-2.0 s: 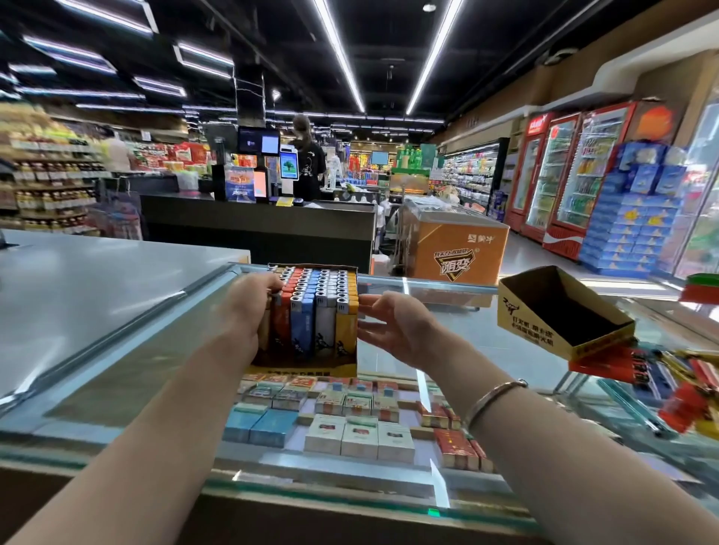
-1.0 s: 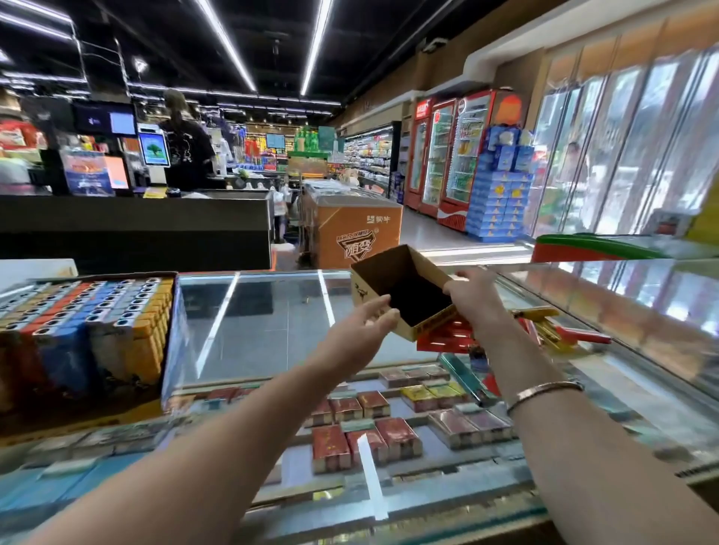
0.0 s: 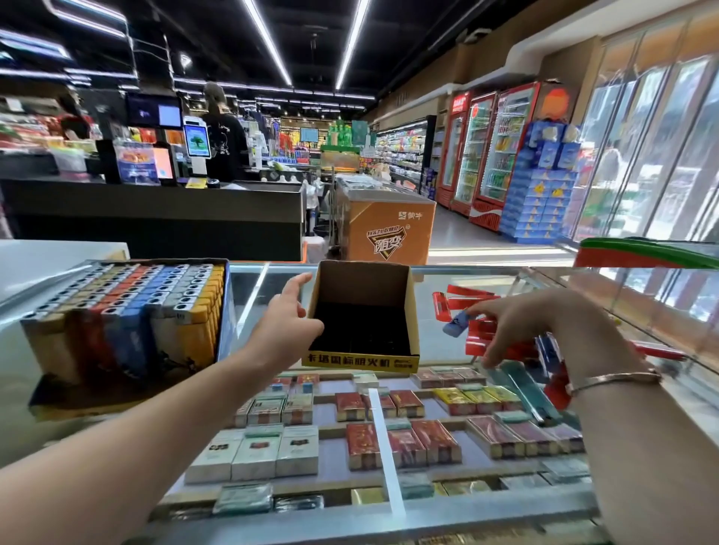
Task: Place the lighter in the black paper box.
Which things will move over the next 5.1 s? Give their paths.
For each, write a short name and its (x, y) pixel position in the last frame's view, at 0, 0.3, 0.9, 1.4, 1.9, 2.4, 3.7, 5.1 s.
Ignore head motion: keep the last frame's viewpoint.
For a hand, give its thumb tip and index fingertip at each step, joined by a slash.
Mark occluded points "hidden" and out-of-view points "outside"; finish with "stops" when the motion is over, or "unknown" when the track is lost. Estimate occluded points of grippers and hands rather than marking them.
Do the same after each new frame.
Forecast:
black paper box with yellow edges: (363, 318) (365, 318) (375, 327) (366, 338) (366, 338) (363, 346) (351, 353) (347, 350)
bunch of red lighters: (483, 335) (477, 321) (434, 249) (389, 285) (426, 268) (409, 295) (406, 281) (406, 280)
red lighter: hidden hidden hidden (358, 287) (326, 279) (328, 290) (312, 299) (313, 299)
left hand: (317, 325)/(313, 268) (320, 328)/(313, 271) (331, 347)/(337, 274) (364, 321)/(368, 274) (314, 269)/(320, 263) (318, 282)/(316, 263) (310, 275)/(321, 273) (310, 277)/(320, 271)
right hand: (482, 367)/(461, 317) (488, 346)/(474, 323) (407, 249)/(413, 232) (369, 270)/(371, 268) (405, 267)/(412, 254) (406, 313)/(402, 295) (391, 300)/(389, 266) (390, 304)/(387, 275)

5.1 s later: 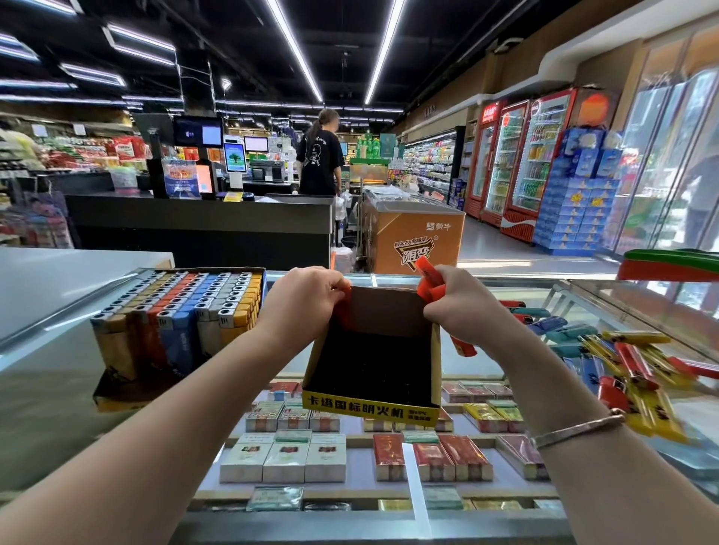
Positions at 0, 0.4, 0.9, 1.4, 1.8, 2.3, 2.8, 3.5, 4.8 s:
black paper box with yellow edges: (376, 357) (380, 358) (371, 391) (371, 391) (371, 391) (391, 376) (386, 373) (383, 373) (394, 370)
bunch of red lighters: (435, 290) (435, 289) (457, 274) (419, 280) (427, 284) (416, 280) (416, 281) (415, 281) (422, 279)
red lighter: (344, 308) (346, 310) (360, 318) (354, 319) (347, 321) stops
red lighter: hidden hidden hidden (397, 269) (358, 287) (347, 307) (348, 322) (351, 320) hidden
left hand: (341, 287)/(350, 281) (345, 289)/(353, 285) (368, 312)/(370, 274) (400, 299)/(392, 269) (349, 270)/(352, 270) (360, 303)/(357, 281) (357, 300)/(360, 293) (350, 302)/(357, 296) (404, 309)/(407, 284)
right hand: (419, 314)/(415, 285) (418, 314)/(416, 288) (430, 247)/(435, 250) (395, 260)/(395, 261) (392, 281)/(399, 286) (393, 299)/(395, 296) (392, 297)/(395, 295) (391, 298)/(395, 294) (418, 235)/(405, 268)

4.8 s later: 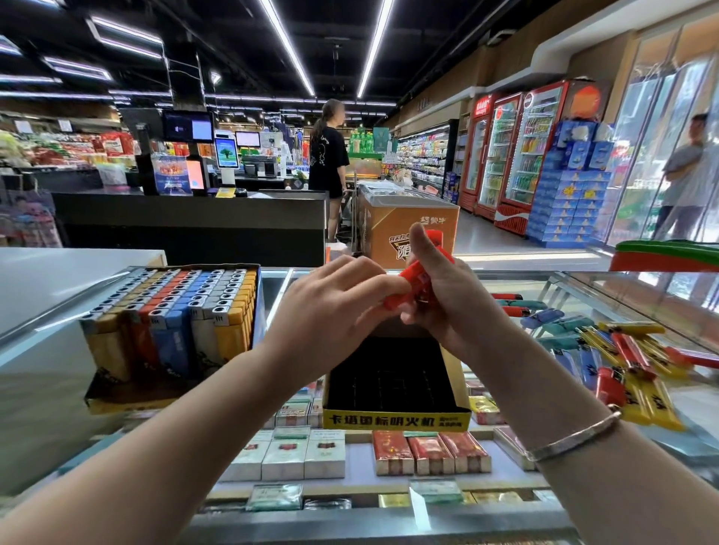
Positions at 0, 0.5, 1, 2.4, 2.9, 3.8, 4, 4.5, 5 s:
black paper box with yellow edges: (395, 371) (395, 371) (392, 363) (391, 362) (391, 362) (388, 360) (385, 359) (379, 359) (372, 354)
red lighter: (407, 285) (360, 263) (344, 319) (394, 331) stops
red lighter: hidden (442, 243) (413, 271) (385, 272) (368, 268) (341, 327) (338, 323) (336, 320) (335, 316)
left hand: (403, 303)/(406, 278) (339, 254)/(341, 233) (354, 302)/(358, 290) (371, 288)/(375, 260) (354, 265)/(356, 243) (358, 309)/(355, 298) (350, 304)/(348, 295) (337, 299)/(341, 292) (336, 304)/(342, 299)
right hand: (416, 228)/(403, 262) (417, 239)/(410, 258) (389, 272)/(396, 291) (396, 265)/(408, 258) (413, 256)/(412, 260) (417, 300)/(401, 292) stops

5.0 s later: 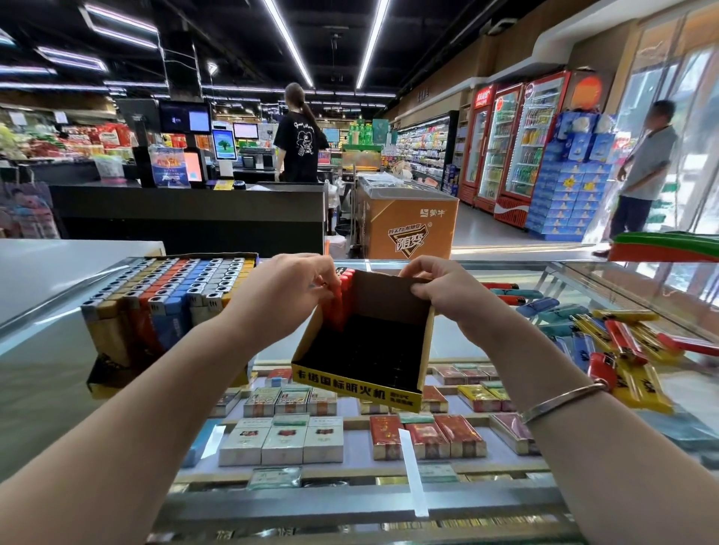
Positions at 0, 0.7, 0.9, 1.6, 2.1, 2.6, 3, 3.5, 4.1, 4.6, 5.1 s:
black paper box with yellow edges: (368, 340) (397, 339) (407, 339) (443, 360) (444, 362) (443, 362) (445, 362) (429, 350) (411, 354) (404, 362) (404, 362)
red lighter: (333, 303) (376, 344) stops
bunch of mixed-color lighters: hidden hidden hidden hidden hidden hidden (554, 334) (555, 351) (481, 258) (405, 291) (442, 265)
blue lighter: hidden hidden hidden hidden hidden hidden hidden hidden (465, 262) (388, 303) (371, 284)
teal lighter: hidden hidden hidden hidden hidden hidden hidden hidden (486, 268) (414, 302) (434, 274)
red lighter: hidden (601, 372) (601, 372) (592, 394) (556, 337) (561, 311) (561, 307) (544, 272) (519, 221) (422, 258) (463, 235)
left hand: (333, 292)/(339, 287) (353, 313)/(340, 267) (359, 317)/(355, 277) (395, 326)/(391, 287) (394, 326)/(388, 288) (393, 324)/(389, 290) (392, 324)/(389, 288) (380, 319)/(374, 280) (360, 328)/(372, 278) (382, 277)/(385, 264) (352, 256)/(360, 242)
right hand: (413, 290)/(398, 282) (423, 286)/(407, 278) (431, 261)/(422, 260) (568, 377)/(591, 372) (546, 363)/(560, 364) (555, 341)/(560, 331) (541, 322)/(575, 339) (533, 353)/(535, 342) (443, 249)/(454, 243) (372, 292)/(372, 279) (405, 250)/(404, 253)

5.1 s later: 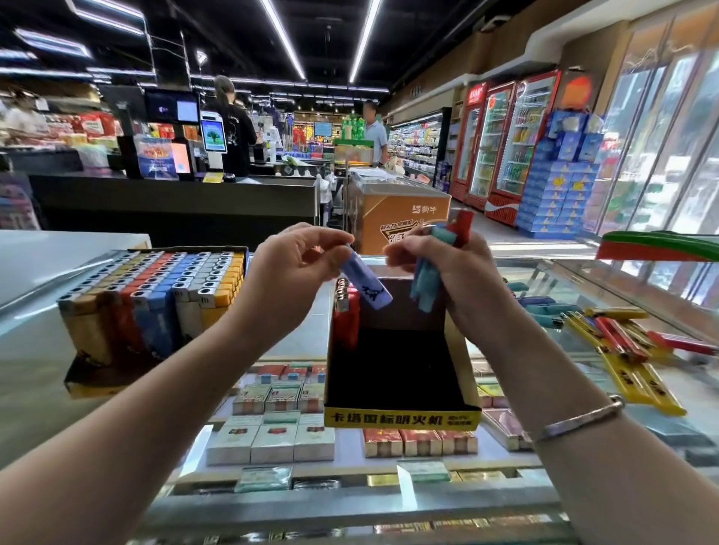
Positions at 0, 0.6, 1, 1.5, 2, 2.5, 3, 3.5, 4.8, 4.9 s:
bunch of mixed-color lighters: (438, 261) (441, 273) (440, 274) (447, 251) (442, 262) (478, 249) (461, 267) (449, 261) (434, 254) (433, 255)
blue lighter: (365, 280) (370, 304) stops
teal lighter: (430, 270) (441, 283) (439, 282) (439, 255) (434, 266) (403, 239) (391, 297) (389, 310) stops
blue lighter: hidden hidden hidden hidden hidden (465, 259) (464, 309) hidden (401, 278) (400, 276)
red lighter: (460, 230) (459, 243) (458, 243) (483, 229) (469, 240) (500, 233) (462, 249) (448, 258) (455, 237) (455, 238)
left hand: (346, 250)/(355, 236) (378, 273)/(383, 271) (375, 276)/(383, 286) (426, 295)/(414, 249) (419, 294)/(430, 264) (374, 227)/(375, 212) (392, 279)/(401, 267) (392, 279)/(401, 273) (408, 279)/(404, 224) (407, 284)/(408, 221)
right hand: (400, 245)/(400, 248) (412, 257)/(411, 260) (412, 251)/(411, 260) (452, 202)/(429, 230) (452, 207)/(416, 238) (467, 204)/(464, 224) (430, 251)/(434, 257) (419, 265)/(425, 268) (406, 234)/(407, 243) (411, 230)/(403, 242)

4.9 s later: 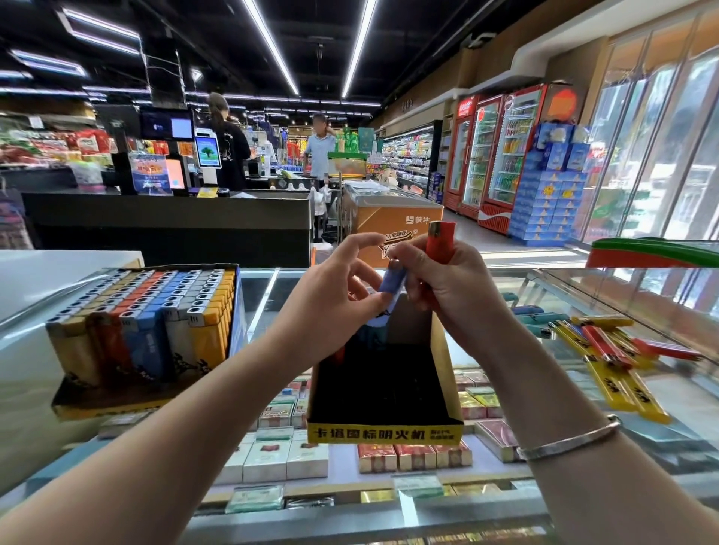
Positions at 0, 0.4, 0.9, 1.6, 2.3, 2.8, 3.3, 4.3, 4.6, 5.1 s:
black paper box with yellow edges: (384, 376) (384, 376) (384, 370) (383, 371) (382, 371) (382, 370) (382, 368) (372, 366) (372, 365) (390, 361)
blue lighter: (385, 292) (390, 288) (372, 310) (359, 328) (352, 334) stops
red lighter: (438, 253) (456, 270) (442, 269) (437, 271) (417, 273) (362, 282) (332, 327) (329, 332) (328, 331) (342, 321)
left hand: (394, 299)/(393, 237) (393, 288)/(395, 259) (376, 287)/(392, 270) (366, 304)/(376, 299) (420, 289)/(412, 264) (373, 294)/(383, 241) (341, 325)/(342, 301) (334, 331)/(335, 315) (341, 332)/(341, 303) (364, 352)/(349, 271)
right hand: (396, 246)/(389, 258) (430, 256)/(421, 273) (414, 267)/(409, 285) (410, 272)/(407, 290) (439, 219)/(376, 246) (398, 263)/(392, 277) (386, 291)/(385, 298) (389, 291)/(388, 296) (390, 291)/(389, 296) (435, 261)/(429, 268)

